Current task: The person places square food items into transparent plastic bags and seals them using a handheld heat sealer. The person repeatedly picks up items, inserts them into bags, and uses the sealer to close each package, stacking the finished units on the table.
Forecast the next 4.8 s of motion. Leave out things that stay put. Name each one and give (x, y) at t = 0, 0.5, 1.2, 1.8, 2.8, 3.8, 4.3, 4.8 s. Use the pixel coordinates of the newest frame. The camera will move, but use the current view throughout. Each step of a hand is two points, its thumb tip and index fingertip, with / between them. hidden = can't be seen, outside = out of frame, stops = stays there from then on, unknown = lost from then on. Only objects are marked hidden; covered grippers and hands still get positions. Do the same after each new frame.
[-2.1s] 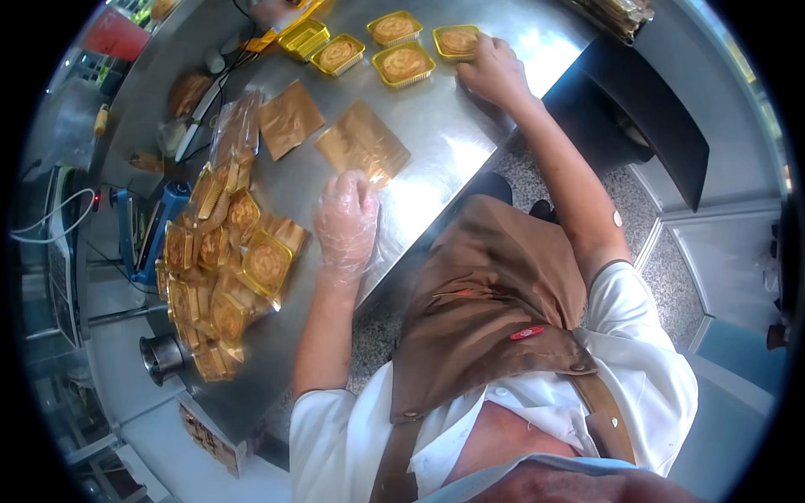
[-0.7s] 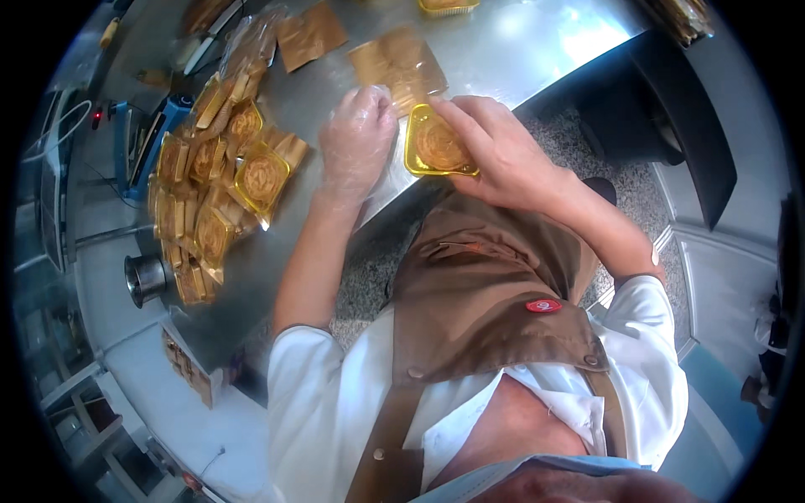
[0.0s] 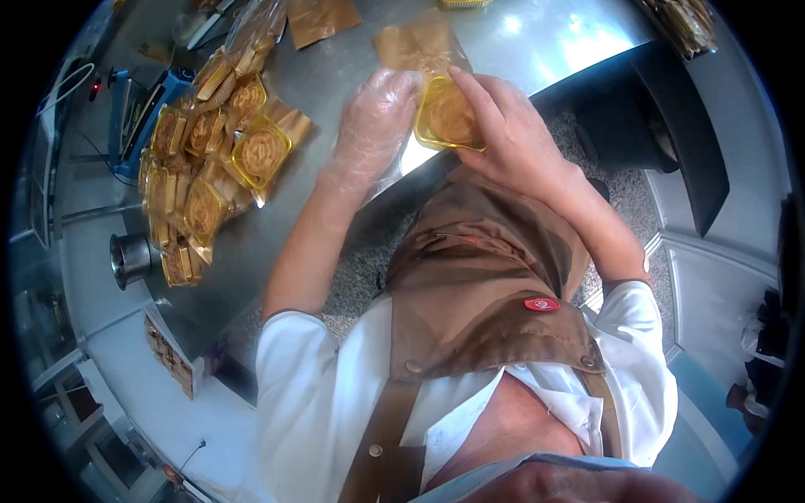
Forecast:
mooncake in gold tray: (450, 114) (451, 109) (445, 93) (420, 72) (361, 50) (301, 70) stops
clear and brown plastic bag: (420, 53) (407, 50) (415, 43) (391, 46) (363, 54) (309, 74) stops
clear and brown plastic bag: (323, 19) (323, 19) (323, 19) (323, 19) (323, 19) (319, 17) (370, 32) (460, 93)
left hand: (415, 95)/(416, 86) (415, 99)/(421, 90) (406, 98)/(403, 90) (395, 88)/(390, 88) (392, 94)/(386, 94) (363, 95)/(350, 101) (389, 93)/(377, 95) (445, 135)/(450, 102)
right hand: (469, 144)/(457, 70) (464, 135)/(453, 54) (453, 116)/(457, 57) (421, 100)/(437, 38) (402, 55)/(407, 43) (348, 17)/(361, 9) (408, 42)/(403, 24) (506, 132)/(513, 128)

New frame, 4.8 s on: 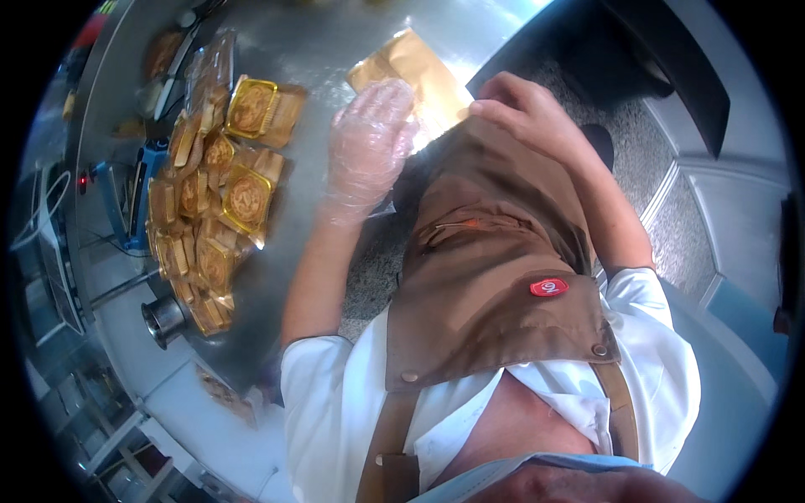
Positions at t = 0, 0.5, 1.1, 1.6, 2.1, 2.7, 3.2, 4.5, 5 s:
mooncake in gold tray: outside outside outside outside outside outside (438, 119) (402, 82) (387, 74)
clear and brown plastic bag: (413, 82) (404, 76) (364, 68) (378, 60) (369, 60) (368, 56) (367, 53) (350, 47) (339, 50)
left hand: (414, 127)/(407, 93) (417, 124)/(403, 97) (324, 91)/(316, 84) (351, 98)/(346, 88) (351, 100)/(342, 102) (361, 104)/(354, 101) (367, 100)/(357, 96) (371, 104)/(367, 91) (370, 99)/(364, 86)
right hand: (475, 105)/(483, 97) (433, 77)/(451, 89) (391, 53)/(404, 56) (385, 53)/(399, 75) (378, 54)/(401, 56) outside (469, 143)/(432, 59) (422, 105)/(401, 41) (398, 99)/(392, 39)

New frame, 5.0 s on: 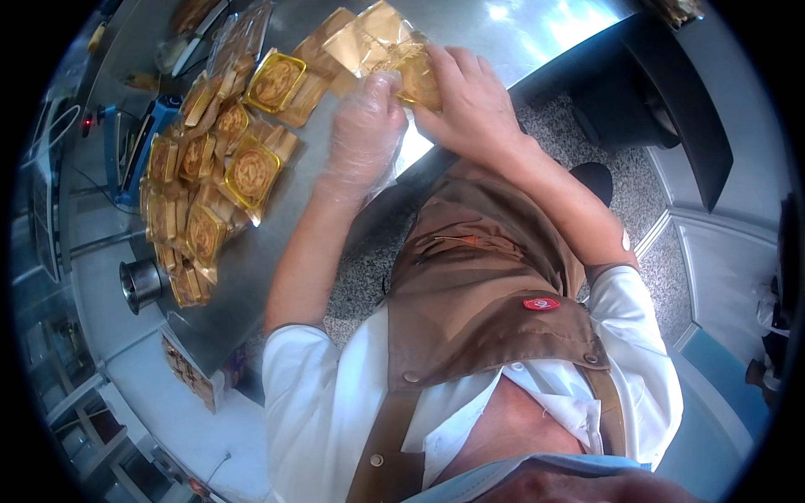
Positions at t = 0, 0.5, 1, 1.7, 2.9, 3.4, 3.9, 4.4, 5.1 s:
mooncake in gold tray: (419, 77) (411, 74) (365, 55) (446, 42) (279, 30) stops
clear and brown plastic bag: (376, 44) (364, 47) (361, 54) (453, 46) (293, 26) stops
clear and brown plastic bag: (326, 45) (326, 45) (326, 45) (348, 51) (382, 66) (397, 60) (406, 55) (405, 46) (437, 67)
clear and brown plastic bag: hidden hidden hidden hidden hidden hidden (421, 55) (467, 38) (513, 10)
left hand: (395, 97)/(392, 84) (383, 96)/(383, 78) (391, 104)/(397, 85) (404, 104)/(364, 67) (425, 130)/(411, 92) (425, 124)/(404, 93) (419, 112)/(393, 75) (403, 100)/(389, 68) (433, 140)/(445, 101)
right hand: (423, 103)/(431, 44) (432, 88)/(411, 37) (399, 67)/(403, 40) (489, 24)/(477, 21) (421, 43)/(428, 27) (409, 44)/(411, 51) (411, 32)/(430, 47) (472, 20)/(477, 26) (505, 107)/(512, 110)

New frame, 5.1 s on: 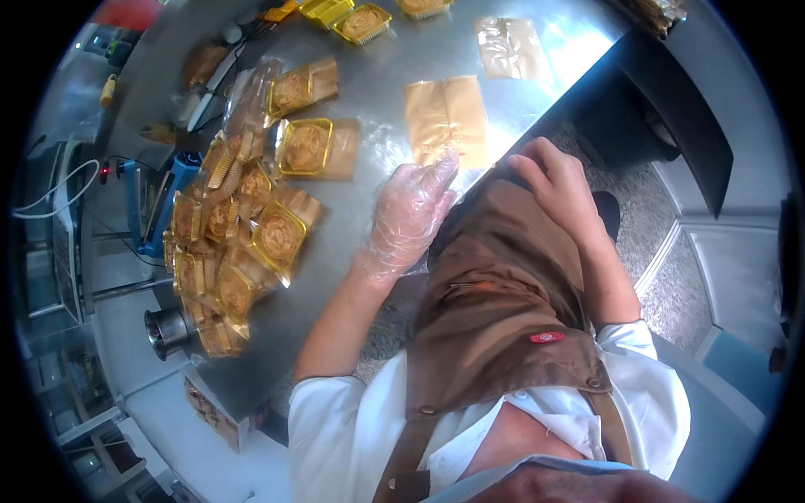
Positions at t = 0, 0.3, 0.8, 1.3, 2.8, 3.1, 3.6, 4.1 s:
mooncake in gold tray: (424, 5) hidden hidden hidden (442, 44) (486, 133) (469, 186) (460, 169)
clear and brown plastic bag: (445, 122) (459, 127) (437, 140) (432, 131) (417, 129) (410, 119) (418, 98) (425, 100)
left hand: (447, 194)/(457, 157) (454, 201)/(463, 170) (456, 190)/(442, 158) (430, 175)/(422, 162) (402, 180)/(398, 181) (400, 165)/(391, 167) (416, 140)/(397, 143) (419, 147)/(411, 145)
right hand: (513, 156)/(519, 157) (500, 159)/(497, 175) (477, 152)/(483, 160) (458, 150)/(476, 152) (453, 62)/(453, 13) (492, 165)/(487, 86) (486, 216)/(468, 138) (478, 195)/(459, 109)

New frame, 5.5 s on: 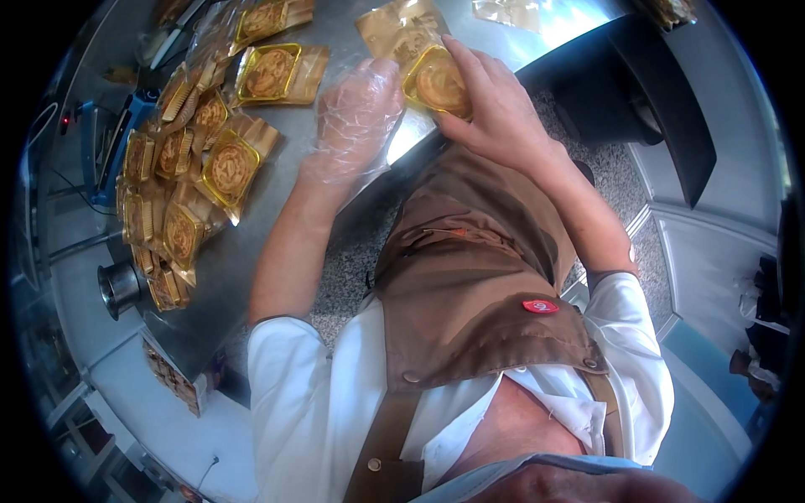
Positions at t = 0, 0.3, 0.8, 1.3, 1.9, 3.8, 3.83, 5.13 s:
mooncake in gold tray: (439, 83) (434, 75) (415, 56) (393, 40) (375, 30) (320, 24) stops
clear and brown plastic bag: (404, 36) (397, 35) (375, 24) (380, 27) (376, 35) (332, 33) stops
clear and brown plastic bag: (507, 11) (507, 11) (507, 11) (507, 11) (507, 11) (490, 47) (478, 46) (433, 42)
left hand: (393, 86)/(391, 80) (399, 84)/(394, 81) (386, 75)/(382, 74) (373, 77)/(371, 74) (373, 76)/(361, 76) (399, 90)/(384, 70) (406, 94)/(389, 71) (421, 82)/(417, 81)
right hand: (448, 109)/(448, 37) (436, 98)/(443, 28) (437, 76)/(427, 36) (413, 61)/(430, 39) (411, 50)/(417, 41) (527, 51)/(525, 62) (519, 49)/(519, 61) (453, 64)/(479, 23)

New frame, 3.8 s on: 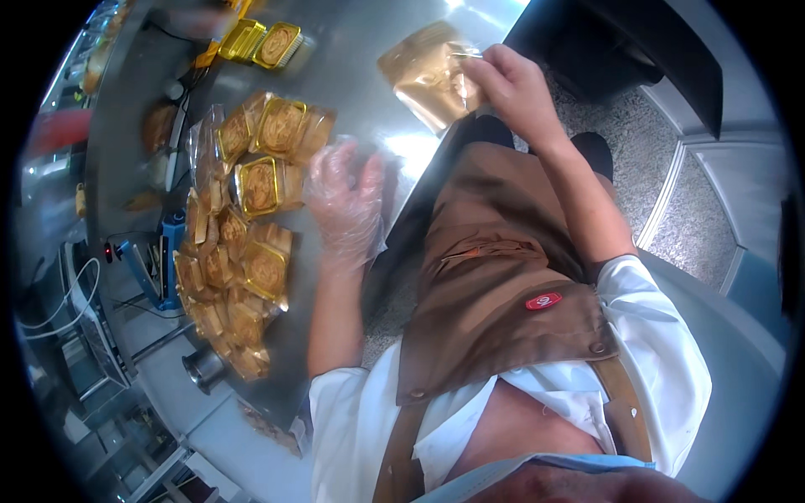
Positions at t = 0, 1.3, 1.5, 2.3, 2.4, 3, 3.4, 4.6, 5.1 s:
mooncake in gold tray: (278, 44) (278, 44) (278, 44) (278, 50) (279, 46) (332, 24) (443, 153) (421, 148) (411, 141)
clear and brown plastic bag: (431, 74) (384, 102) (378, 105) (376, 110) (371, 112) (368, 108) (358, 108) (357, 108) (361, 99)
left hand: (380, 161)/(356, 148) (390, 141)/(385, 145) (369, 140)/(362, 149) (398, 157)/(393, 158) (401, 158)/(396, 160) (394, 148)/(387, 150) (384, 141)/(376, 142) (393, 144)/(387, 137) (376, 139)/(369, 142)
right hand: (467, 64)/(475, 73) (408, 116)/(411, 62) (417, 97)/(412, 58) (300, 53)/(300, 35) (297, 53)/(297, 33) (342, 34)/outside (477, 166)/(438, 93) (456, 161)/(406, 93) (438, 152)/(403, 88)

